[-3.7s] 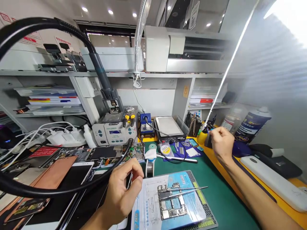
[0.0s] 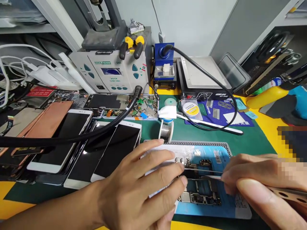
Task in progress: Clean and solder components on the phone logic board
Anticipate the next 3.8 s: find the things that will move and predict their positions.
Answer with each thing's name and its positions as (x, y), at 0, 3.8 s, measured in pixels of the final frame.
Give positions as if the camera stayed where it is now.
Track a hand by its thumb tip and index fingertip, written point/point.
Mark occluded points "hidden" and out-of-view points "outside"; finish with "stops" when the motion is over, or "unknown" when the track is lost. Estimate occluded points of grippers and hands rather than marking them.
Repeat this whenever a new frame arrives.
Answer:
metal tweezers with perforated handle: (269, 190) (229, 211)
left hand: (166, 196)/(183, 183) (162, 183)/(176, 182)

